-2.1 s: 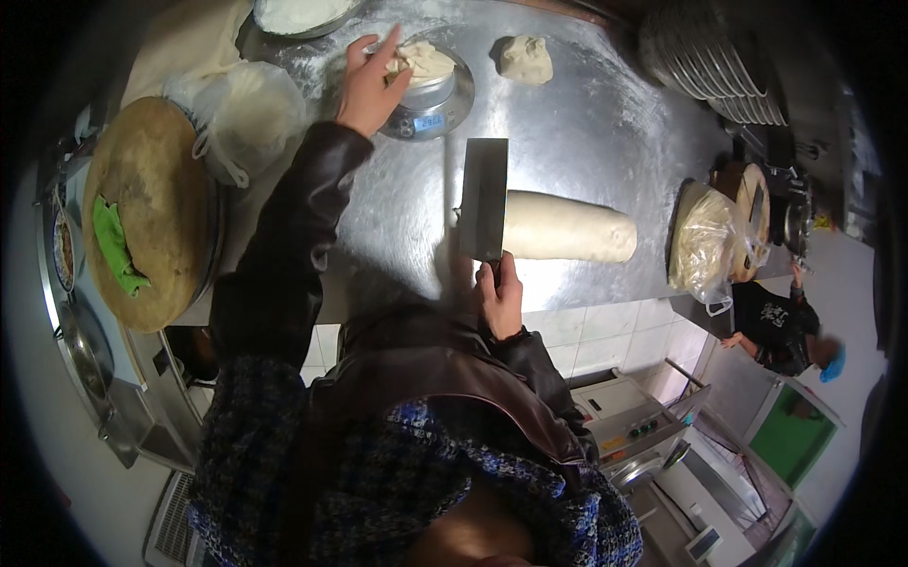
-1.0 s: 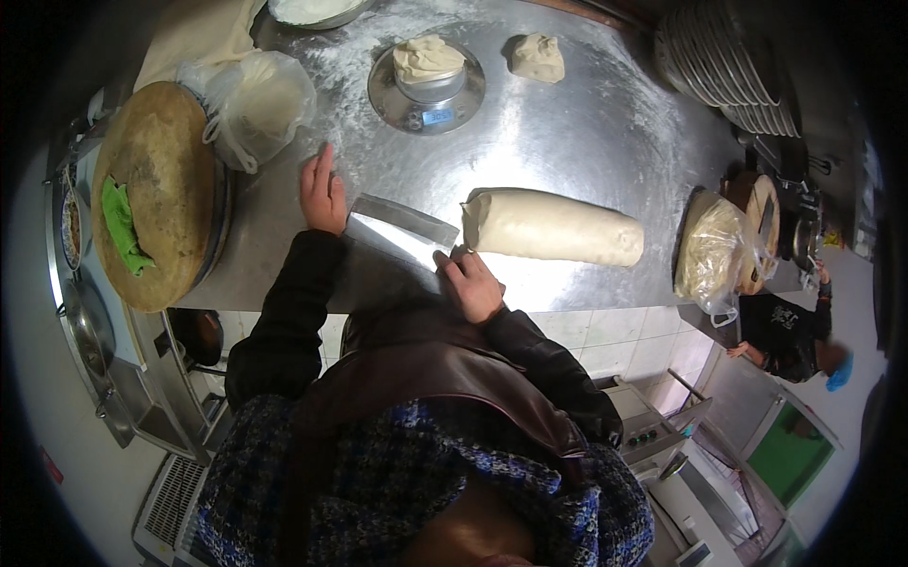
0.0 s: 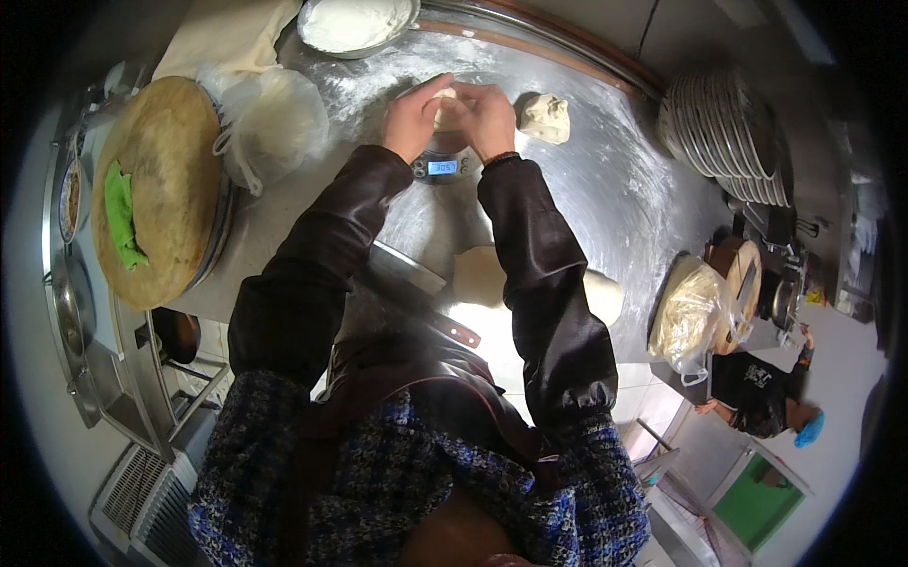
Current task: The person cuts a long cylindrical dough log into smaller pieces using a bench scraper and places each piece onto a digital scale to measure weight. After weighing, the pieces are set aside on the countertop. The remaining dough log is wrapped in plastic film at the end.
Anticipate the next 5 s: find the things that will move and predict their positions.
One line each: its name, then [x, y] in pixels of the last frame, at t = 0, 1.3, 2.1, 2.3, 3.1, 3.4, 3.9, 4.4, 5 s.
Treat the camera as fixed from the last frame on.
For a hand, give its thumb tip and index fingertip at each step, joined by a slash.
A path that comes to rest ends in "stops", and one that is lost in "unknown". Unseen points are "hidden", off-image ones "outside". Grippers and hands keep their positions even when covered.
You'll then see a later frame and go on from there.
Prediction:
steel cleaver: [409, 283] [409, 283] [409, 283] [409, 283] [409, 283] [406, 282] [403, 278] [399, 275] [489, 361]
dough piece: [448, 109] [441, 109] [441, 109] [441, 109] [437, 135] [423, 223] [504, 192] [523, 180] [523, 180]
left hand: [438, 103]/[448, 77] [393, 232]/[396, 218] [361, 201]/[367, 191] [354, 197]/[358, 188] [363, 158]/[396, 158] [419, 199]/[443, 203] [448, 167]/[457, 164] [337, 246]/[349, 232] [469, 236]/[487, 224]
right hand: [447, 101]/[457, 86] [437, 261]/[436, 244] [515, 215]/[512, 213] [524, 172]/[527, 156] [434, 151]/[434, 125] [394, 257]/[407, 215] [496, 166]/[497, 171] [424, 314]/[417, 292] [498, 412]/[508, 398]

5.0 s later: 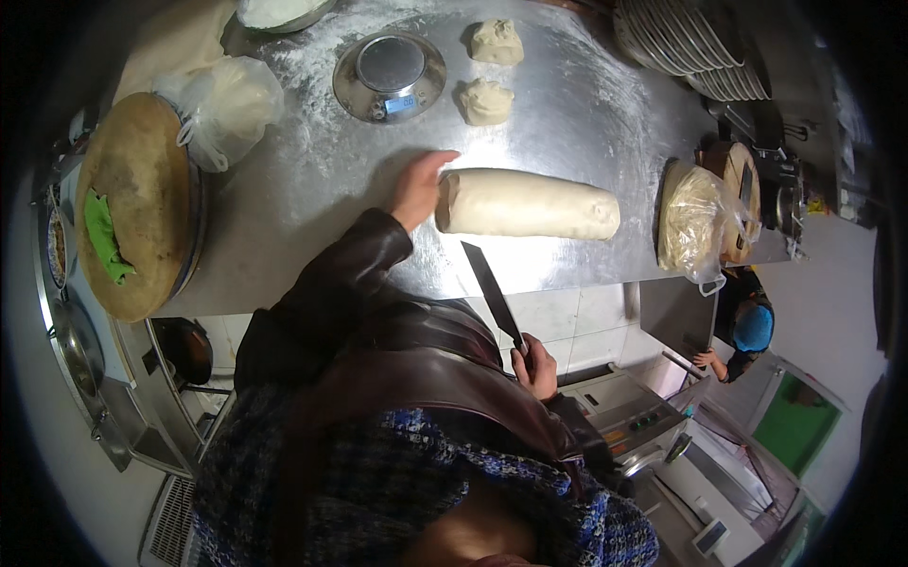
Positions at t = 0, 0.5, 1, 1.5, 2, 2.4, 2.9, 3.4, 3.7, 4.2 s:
steel cleaver: [491, 293] [491, 234] [485, 217] [472, 208] [465, 196] [463, 190] [518, 226] [518, 243] [498, 247] [485, 210]
dough piece: hidden hidden [460, 200] [450, 204] [401, 115] [390, 57] stops
left hand: [443, 170]/[460, 153] [470, 197]/[459, 177] [460, 197]/[456, 182] [448, 199]/[444, 183] [393, 93]/[385, 75] outside/[399, 6] [464, 183]/[469, 159] [483, 189]/[478, 173] [473, 187]/[473, 176] [461, 197]/[460, 188]
right hand: [513, 351]/[521, 334] [494, 312]/[506, 297] [492, 288]/[503, 293] [472, 268]/[485, 270] [466, 255]/[477, 256] [465, 250]/[476, 252] [505, 296]/[509, 302] [499, 310]/[501, 311] [485, 317]/[491, 318] [474, 278]/[477, 290]

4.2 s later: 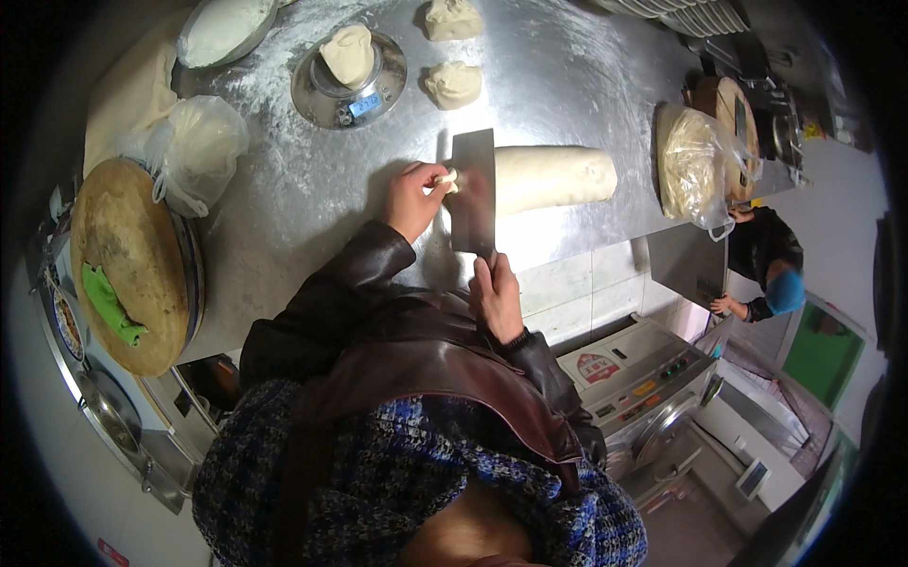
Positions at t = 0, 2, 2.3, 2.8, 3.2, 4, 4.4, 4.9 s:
steel cleaver: [474, 196] [492, 222] [492, 225] [475, 205] [463, 161] [385, 234] [378, 222] [378, 222]
left hand: [448, 184]/[446, 175] [456, 184]/[449, 170] [461, 179]/[453, 171] [452, 187]/[446, 181] [377, 91]/[363, 82] [268, 193]/[270, 194] [352, 189]/[349, 190] [445, 185]/[442, 167]
right hand: [477, 264]/[482, 275] [496, 291]/[501, 295] [496, 294]/[503, 301] [483, 268]/[492, 275] [468, 226]/[475, 228] [446, 269]/[442, 251] [446, 260]/[439, 244] [462, 231]/[464, 225]

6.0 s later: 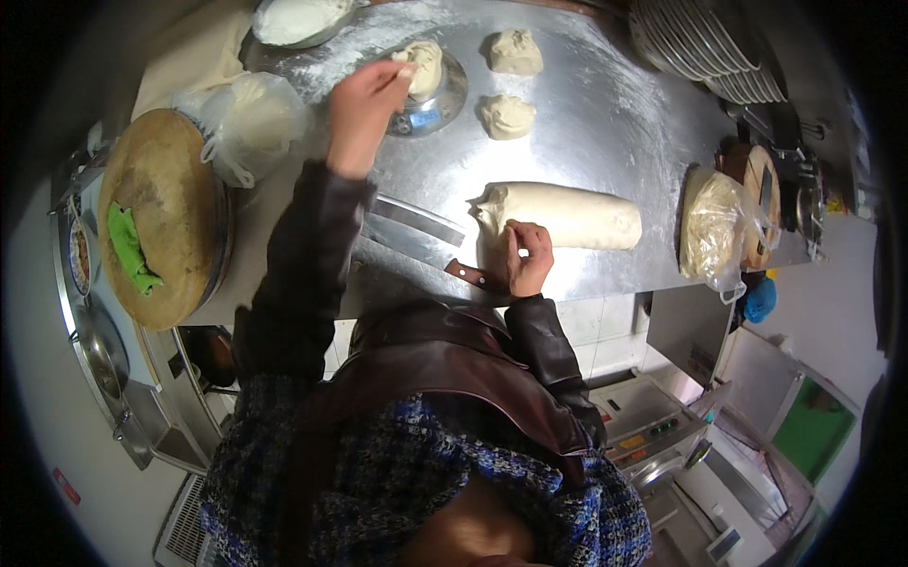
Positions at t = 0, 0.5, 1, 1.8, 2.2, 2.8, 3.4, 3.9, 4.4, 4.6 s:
dough piece: [421, 68] [418, 68] [416, 70] [416, 70] [416, 70] [421, 53] [438, 151] [405, 57] [413, 60] [413, 60]
left hand: [412, 92]/[418, 78] [412, 69]/[393, 49] [351, 196]/[339, 172] [362, 203]/[352, 179] [362, 204]/[349, 182] [364, 203]/[349, 179] [406, 115]/[443, 92] [359, 121]/[355, 106] [358, 168]/[342, 147] [363, 153]/[341, 131]
right hand: [512, 233]/[511, 227] [515, 241]/[512, 230] [489, 265]/[482, 251] [496, 198]/[493, 195] [459, 61]/[472, 39] [410, 45]/[418, 34] [411, 140]/[415, 116] [389, 53]/[393, 37] [489, 133]/[478, 136] [475, 190]/[471, 184]

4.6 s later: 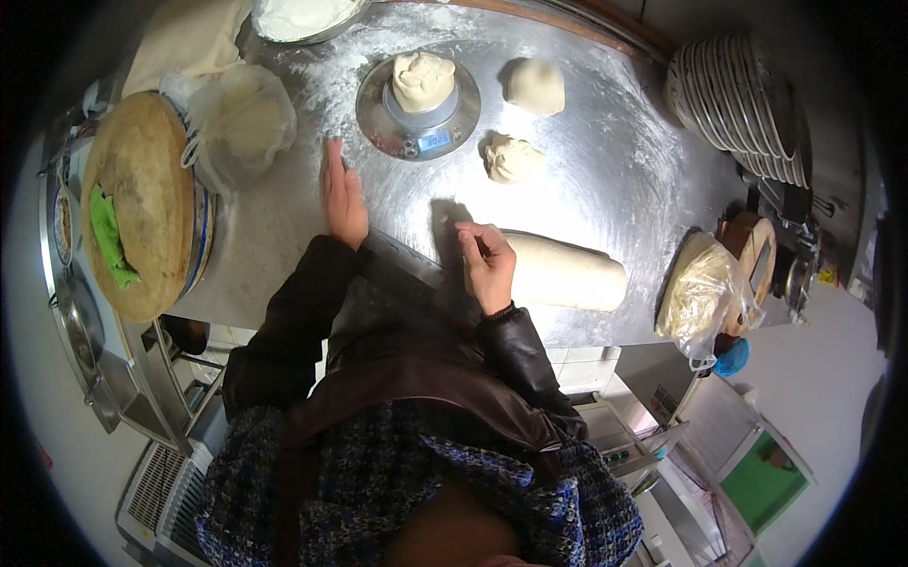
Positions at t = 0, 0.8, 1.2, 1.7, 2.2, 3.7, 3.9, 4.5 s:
steel cleaver: [404, 275] [404, 275] [404, 275] [404, 275] [404, 275] [508, 316] [507, 282] [502, 252]
dough piece: [423, 81] [423, 81] [423, 81] [409, 80] [583, 133] [565, 173] stops
left hand: [353, 172]/[333, 142] [377, 162]/[354, 122] [374, 162]/[352, 122] [372, 165]/[348, 123] [375, 162]/[352, 121] [474, 273]/[491, 239] [470, 268]/[484, 232] [460, 262]/[471, 235]
right hand: [463, 232]/[460, 225] [467, 52]/[457, 43] [472, 40]/[453, 38] [390, 90]/[390, 58] [569, 129]/[581, 106] [493, 362]/[502, 362] [491, 335]/[500, 338] [493, 302]/[505, 305]

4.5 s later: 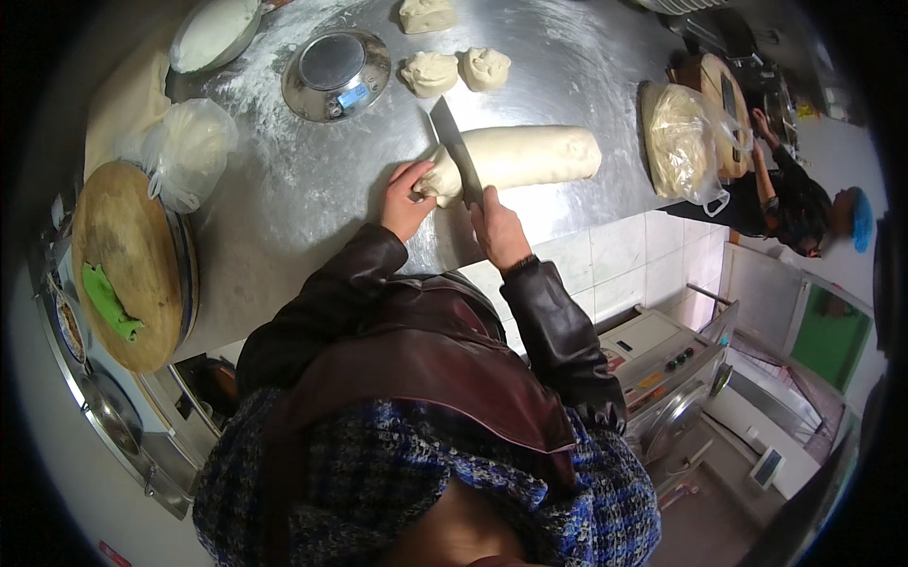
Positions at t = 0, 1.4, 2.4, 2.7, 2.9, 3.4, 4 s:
steel cleaver: [457, 153] [447, 154] [422, 196] [423, 197] [423, 196] [417, 193] [438, 83]
dough piece: [441, 179] [376, 163] [333, 60] [333, 60] [337, 56] [352, 53] [346, 58]
left hand: [430, 192]/[429, 162] [392, 158]/[379, 150] [324, 155]/[312, 144] [341, 113]/[317, 98] [356, 70]/[328, 39] [349, 69]/[365, 33] [316, 90]/[301, 71]
right hand: [474, 210]/[487, 208] [462, 206]/[472, 203] [462, 244]/[469, 237] [463, 245]/[471, 238] [464, 246]/[470, 239] [460, 240]/[466, 234] [455, 160]/[459, 160]

